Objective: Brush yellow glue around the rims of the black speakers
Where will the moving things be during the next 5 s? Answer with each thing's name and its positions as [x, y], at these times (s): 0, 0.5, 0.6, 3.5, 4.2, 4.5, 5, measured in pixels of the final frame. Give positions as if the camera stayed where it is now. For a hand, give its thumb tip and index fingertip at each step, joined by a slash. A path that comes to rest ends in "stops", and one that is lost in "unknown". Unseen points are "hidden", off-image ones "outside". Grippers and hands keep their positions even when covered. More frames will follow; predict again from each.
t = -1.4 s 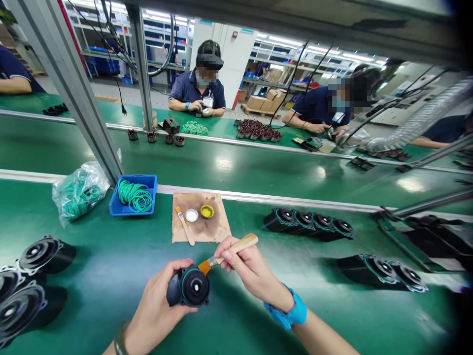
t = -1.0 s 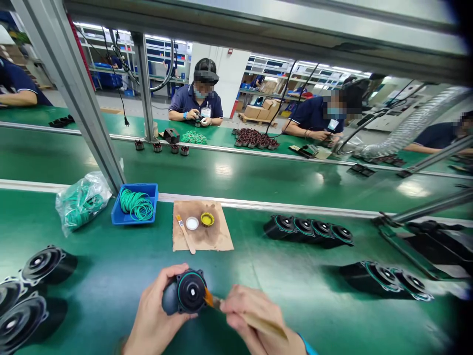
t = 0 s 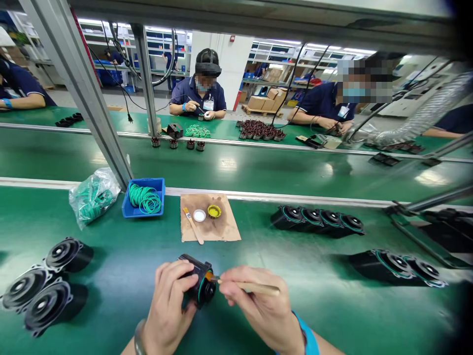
wide wooden-handled glue brush: [242, 286] [217, 326] [218, 330] [150, 190] [211, 282] [216, 308] [220, 323]
round black speaker: [200, 281] [197, 277] [196, 279] [349, 251] stops
round black speaker: [54, 305] [54, 305] [54, 305] [167, 293] [178, 304] [178, 304] [179, 300]
left hand: [184, 286]/[195, 281] [189, 285]/[190, 270] [191, 287]/[189, 270] [168, 310]/[153, 267] [185, 322]/[175, 285] [178, 316]/[174, 301] [170, 317]/[179, 319]
right hand: [221, 286]/[221, 291] [209, 344]/[208, 335] [211, 345]/[209, 335] [149, 197]/[147, 199] [189, 328]/[203, 296] [199, 314]/[192, 305] [211, 327]/[208, 339]

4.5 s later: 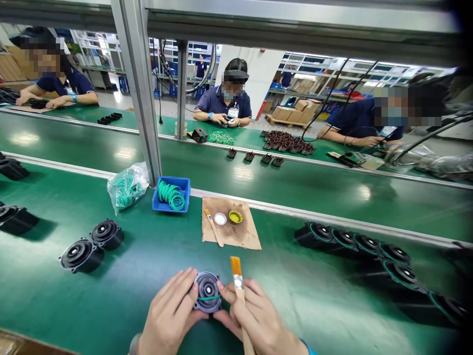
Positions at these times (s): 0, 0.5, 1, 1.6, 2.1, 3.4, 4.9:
wide wooden-handled glue brush: [242, 306] [245, 320] [278, 290] [262, 308] [267, 305] [266, 329] [324, 271]
round black speaker: [207, 293] [208, 291] [203, 295] [204, 303] [207, 309] [210, 299] [298, 283]
green rubber ring: [208, 290] [205, 288] [203, 292] [203, 300] [207, 309] [216, 302] [309, 287]
left hand: [202, 306]/[199, 291] [194, 305]/[203, 309] [209, 307]/[198, 277] [210, 313]/[196, 281] [209, 315]/[201, 287] [195, 305]/[212, 292] [217, 301]/[214, 272]
right hand: [224, 307]/[218, 297] [236, 321]/[231, 333] [280, 279]/[250, 281] [250, 301]/[241, 318] [253, 305]/[246, 321] [244, 332]/[239, 327] [312, 313]/[325, 295]

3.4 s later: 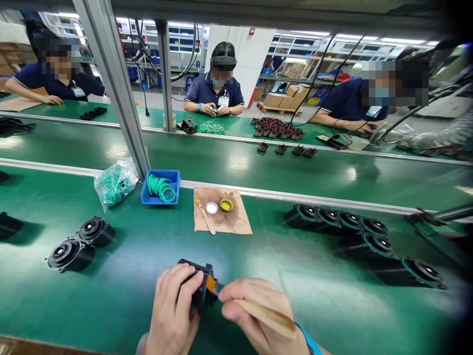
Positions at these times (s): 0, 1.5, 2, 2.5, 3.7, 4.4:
wide wooden-handled glue brush: [248, 306] [306, 247] [369, 230] [258, 202] [176, 164] [222, 251]
round black speaker: [198, 284] [278, 260] [350, 240] stops
round black speaker: [70, 255] [70, 255] [70, 255] hidden [192, 280] [196, 280]
green rubber ring: [205, 286] [290, 263] [327, 248] [355, 237] stops
green rubber ring: hidden hidden hidden hidden [163, 178] [198, 276]
left hand: [186, 291]/[201, 278] [207, 285]/[202, 259] unknown
right hand: [226, 311]/[224, 306] [295, 287]/[307, 269] [373, 252]/[364, 242] [242, 211]/[248, 212] [172, 176]/[170, 175] [205, 289]/[219, 267]

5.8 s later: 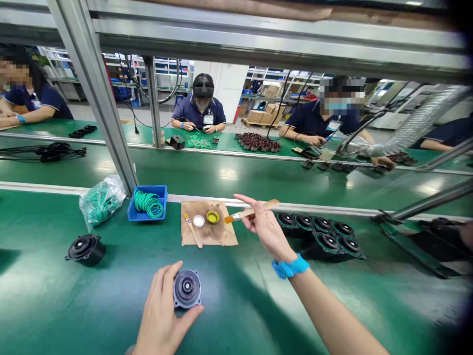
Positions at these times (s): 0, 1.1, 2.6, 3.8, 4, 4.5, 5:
wide wooden-handled glue brush: [251, 211] [228, 203] [226, 263] [229, 271] [224, 288] [220, 337] [258, 283]
round black speaker: [186, 289] [194, 278] [191, 282] [192, 291] [190, 290] [190, 291] [198, 300]
green rubber ring: [187, 288] [194, 277] [194, 279] [198, 294] [197, 292] [196, 291] [200, 299]
left hand: [193, 299]/[180, 264] [191, 291]/[180, 259] [193, 294]/[184, 264] [181, 299]/[190, 284] [181, 299]/[188, 285] [182, 300]/[184, 282] [201, 321]/[193, 282]
right hand: [254, 199]/[235, 201] [223, 201]/[224, 211] [222, 252]/[223, 265] [215, 270]/[216, 284] [209, 288]/[210, 296] [214, 335]/[210, 342] [246, 291]/[236, 290]

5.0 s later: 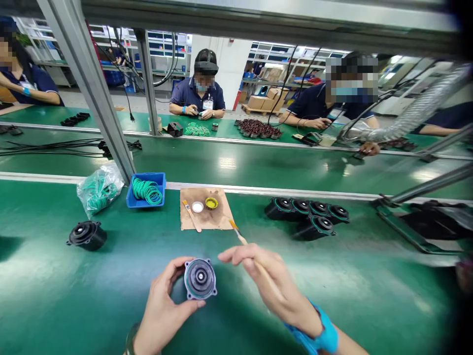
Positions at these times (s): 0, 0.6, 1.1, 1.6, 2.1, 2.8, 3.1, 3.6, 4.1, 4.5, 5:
wide wooden-handled glue brush: [256, 260] [248, 237] [311, 213] [279, 210] [151, 178] [177, 211] [178, 231] [193, 273] [211, 242] [211, 247] [162, 260]
round black speaker: [198, 279] [235, 259] [295, 228] [298, 229] stops
round black speaker: [87, 236] [87, 236] [87, 236] [86, 237] [172, 270] stops
green rubber ring: [200, 278] [243, 256] hidden hidden hidden hidden hidden hidden hidden hidden hidden
green rubber ring: hidden hidden hidden hidden hidden [173, 240] [165, 267] stops
left hand: [200, 297]/[192, 263] [215, 284]/[207, 249] unknown
right hand: [244, 268]/[234, 267] [243, 276]/[248, 252] [304, 233]/[308, 226] [250, 223]/[253, 216] [149, 188]/[149, 187] [173, 227]/[173, 222] [171, 252]/[176, 248] [176, 283]/[176, 279] [213, 249]/[197, 243] [196, 246]/[190, 253] [142, 270]/[133, 272]

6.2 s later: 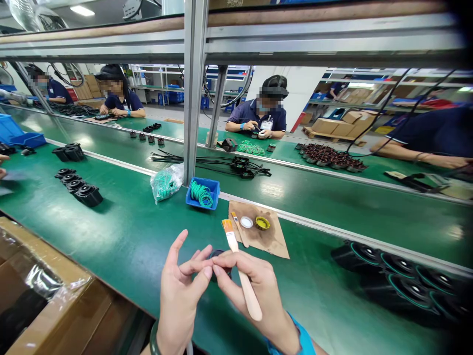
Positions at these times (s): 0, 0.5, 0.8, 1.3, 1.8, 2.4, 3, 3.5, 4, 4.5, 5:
wide wooden-handled glue brush: [241, 268] [242, 266] [241, 267] [244, 266] [247, 269] [317, 329] [333, 349] [327, 339] outside [352, 350] [317, 329]
left hand: [211, 262]/[182, 232] [210, 261]/[183, 233] [209, 262]/[182, 234] [213, 266]/[216, 266] [214, 272]/[216, 265] [265, 304]/[241, 280] [282, 321]/[246, 284] [280, 317]/[244, 279] [295, 346]/[277, 318] [280, 328]/[281, 352] [271, 302]/[260, 280]
right hand: [217, 267]/[214, 269] [217, 266]/[214, 269] [217, 267]/[215, 271] [219, 266]/[219, 271] [224, 269]/[222, 276] [280, 316]/[279, 323] [290, 335]/[293, 341] [295, 333]/[295, 342] [316, 339]/[311, 342] [308, 330]/[303, 326] [281, 316]/[274, 302]

